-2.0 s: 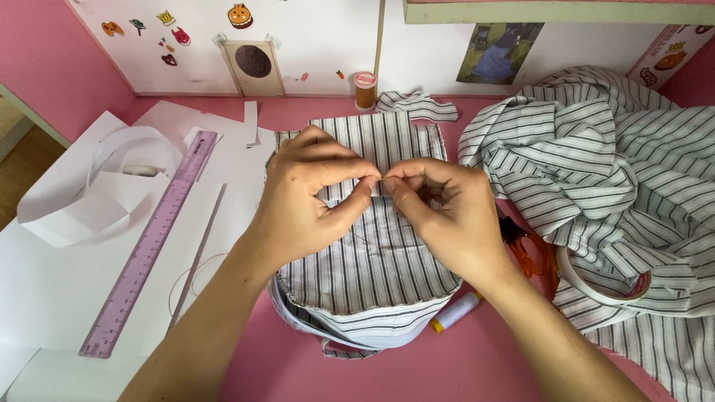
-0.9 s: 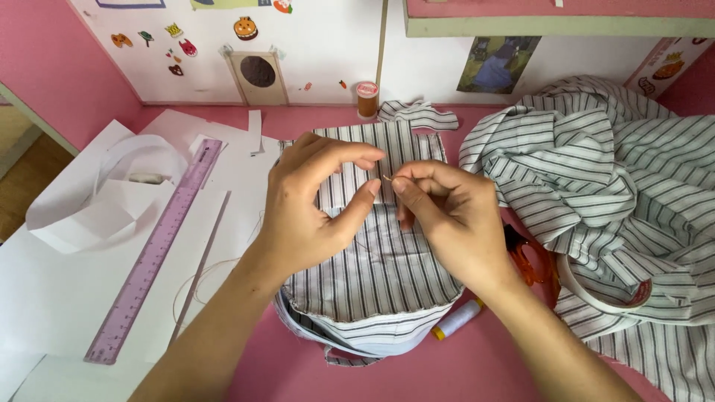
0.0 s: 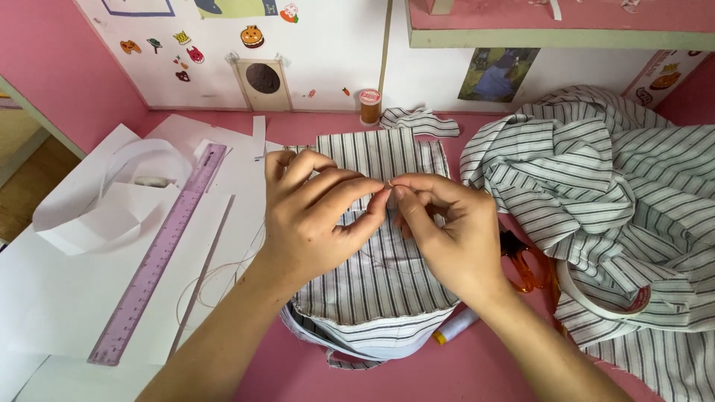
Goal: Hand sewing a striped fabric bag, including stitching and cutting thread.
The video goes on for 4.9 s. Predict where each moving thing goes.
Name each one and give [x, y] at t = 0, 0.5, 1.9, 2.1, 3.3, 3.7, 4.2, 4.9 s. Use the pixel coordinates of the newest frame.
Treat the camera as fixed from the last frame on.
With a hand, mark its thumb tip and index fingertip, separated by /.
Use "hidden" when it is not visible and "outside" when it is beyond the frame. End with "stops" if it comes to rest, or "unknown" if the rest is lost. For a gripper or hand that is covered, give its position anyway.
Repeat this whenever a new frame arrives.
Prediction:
length of thin orange thread: [389, 184] [389, 186] [384, 194] [381, 197] [382, 197] [381, 195] [389, 186] [385, 187]
left hand: [382, 183]/[374, 190] [380, 183]/[380, 188] [367, 190]/[376, 195] [362, 194]/[372, 195] [367, 192]/[370, 198] [355, 193]/[374, 181] [382, 185]/[385, 164] [383, 188]/[386, 182]
right hand: [399, 191]/[388, 186] [401, 196]/[387, 184] [397, 197]/[390, 192] [396, 198]/[385, 195] [398, 199]/[388, 190] [399, 195]/[385, 192] [398, 192]/[382, 192] [380, 194]/[367, 199]

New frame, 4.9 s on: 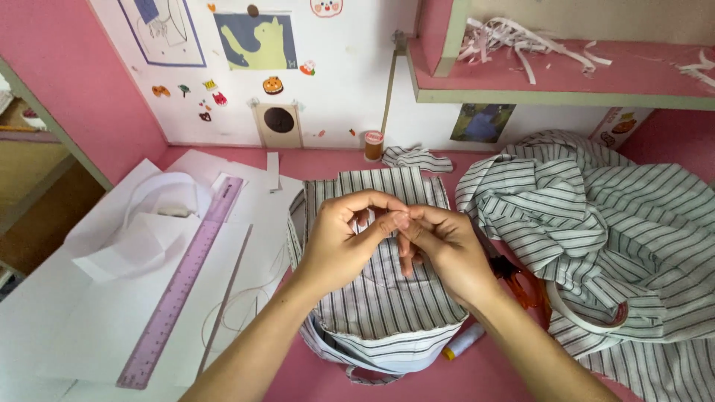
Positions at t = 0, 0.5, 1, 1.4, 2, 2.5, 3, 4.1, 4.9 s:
orange-handled scissors: [508, 272] [508, 272] [507, 266] [531, 247] [459, 261] [458, 258] [483, 248] [497, 277] [497, 277]
length of thin orange thread: [404, 216] [417, 231] [417, 240] [412, 234] [396, 225] [394, 224] [398, 220] [228, 304] [245, 293]
left hand: [405, 216]/[408, 211] [414, 240]/[427, 221] [416, 243]/[419, 197] [411, 233]/[401, 205] [393, 232]/[369, 191] [395, 229]/[362, 188] [398, 220]/[361, 189] [213, 165]/[192, 155] [233, 316]/[235, 322]
right hand: [399, 221]/[387, 225] [510, 276]/[506, 265] [517, 285]/[514, 235] [540, 275]/[536, 225] [474, 296]/[459, 240] [475, 290]/[457, 241] [482, 280]/[479, 220] [504, 265]/[497, 249] [490, 250]/[481, 236]

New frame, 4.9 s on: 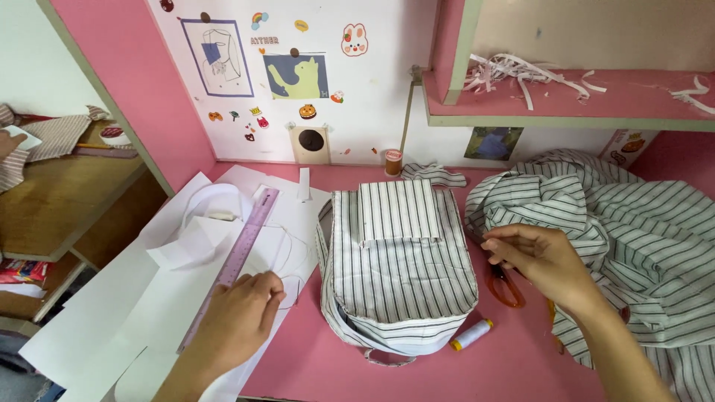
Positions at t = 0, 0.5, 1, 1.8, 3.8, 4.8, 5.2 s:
striped fabric bag: [398, 268] [398, 268] [398, 268] [398, 268] [398, 268] [389, 249] [399, 253]
sewing needle: hidden hidden [261, 250] [450, 239] hidden hidden hidden
length of thin orange thread: [284, 279] [289, 261] [282, 245] [450, 221] hidden hidden hidden
left hand: [274, 297]/[276, 303] [272, 317]/[281, 301] [271, 250]/[277, 261] [444, 243]/[461, 250] [354, 231]/[344, 179] [348, 223]/[359, 166] [379, 216]/[364, 163]
right hand: [491, 247]/[484, 236] [483, 254]/[473, 241] [454, 263]/[439, 257] [462, 200]/[450, 204] outside [485, 249]/[458, 215] [472, 235]/[472, 217]

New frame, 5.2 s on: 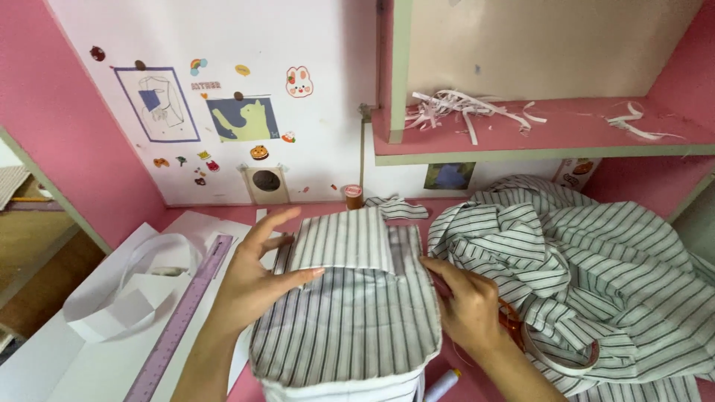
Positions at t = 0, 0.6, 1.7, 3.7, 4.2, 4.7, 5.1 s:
striped fabric bag: [349, 307] [373, 307] [357, 301] [331, 289] [333, 290] [330, 286] [302, 272]
left hand: [320, 272]/[302, 213] [298, 300]/[318, 246] [288, 250]/[279, 230] unknown
right hand: [427, 278]/[424, 260] [433, 271]/[429, 266] [433, 275]/[423, 264] [432, 267]/[414, 254] [420, 268]/[410, 266] [419, 272]/[408, 267] [398, 281]/[390, 270]

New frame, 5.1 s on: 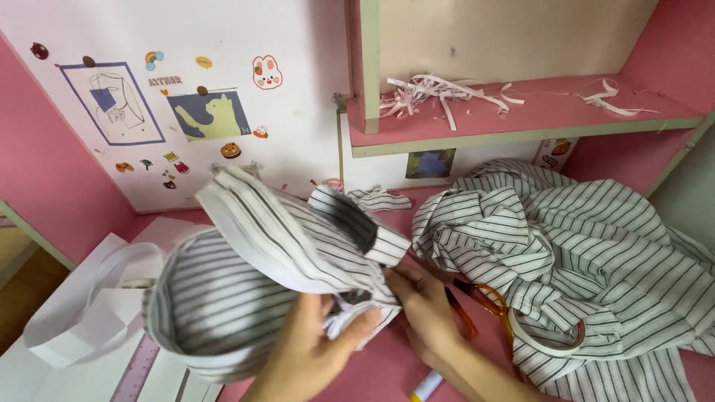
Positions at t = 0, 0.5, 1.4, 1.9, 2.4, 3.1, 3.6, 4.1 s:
striped fabric bag: [279, 274] [268, 259] [310, 271] [276, 237] [328, 265] [312, 287] stops
sewing needle: hidden hidden [425, 239] [421, 233] [439, 225] [375, 250] [174, 216] outside
length of thin orange thread: hidden [374, 279] [414, 291] [419, 291] [404, 280] [377, 259] [318, 329] hidden
left hand: [373, 317]/[342, 248] [313, 261]/[274, 232] [301, 259]/[264, 255] [241, 246]/[239, 242] [379, 323]/[372, 295] [370, 257]/[385, 252] [185, 225]/[214, 234] outside
right hand: [383, 275]/[374, 265] [382, 276]/[373, 260] [435, 236]/[424, 233] [430, 234]/[421, 231] [445, 229]/[437, 220] [388, 274]/[377, 250] [332, 332]/[322, 326] [412, 256]/[416, 221]

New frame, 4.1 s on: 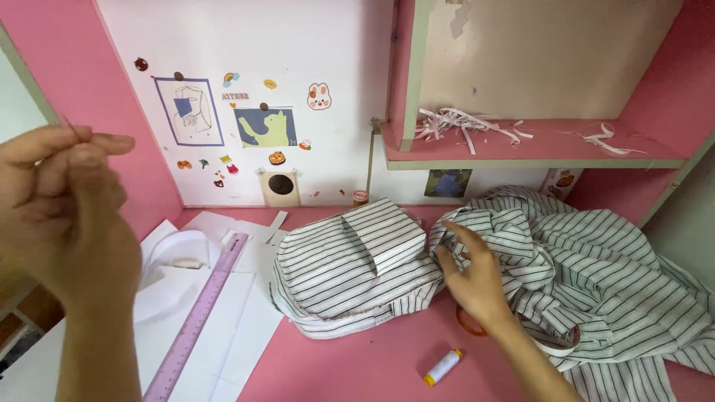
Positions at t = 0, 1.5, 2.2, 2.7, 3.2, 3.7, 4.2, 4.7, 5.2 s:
striped fabric bag: [355, 270] [383, 298] [352, 309] [352, 316] [348, 316] [350, 318] [354, 319] [359, 322] [350, 322]
sewing needle: [70, 128] [420, 234] hidden hidden hidden hidden hidden [367, 325] [354, 324]
left hand: [92, 144]/[88, 141] [393, 227]/[399, 238] [363, 278]/[354, 280] [366, 286]/[361, 289] [353, 284]/[352, 293] [348, 289]/[353, 292] [340, 284]/[344, 285] [366, 322]/[368, 325] [353, 322]/[350, 325]
right hand: [437, 248]/[441, 221] [437, 248]/[423, 222] [421, 262]/[404, 237] [425, 265]/[404, 240] [422, 264]/[405, 240] [419, 262]/[404, 239] [422, 267]/[402, 249] [424, 252]/[397, 241] [409, 259]/[398, 240]

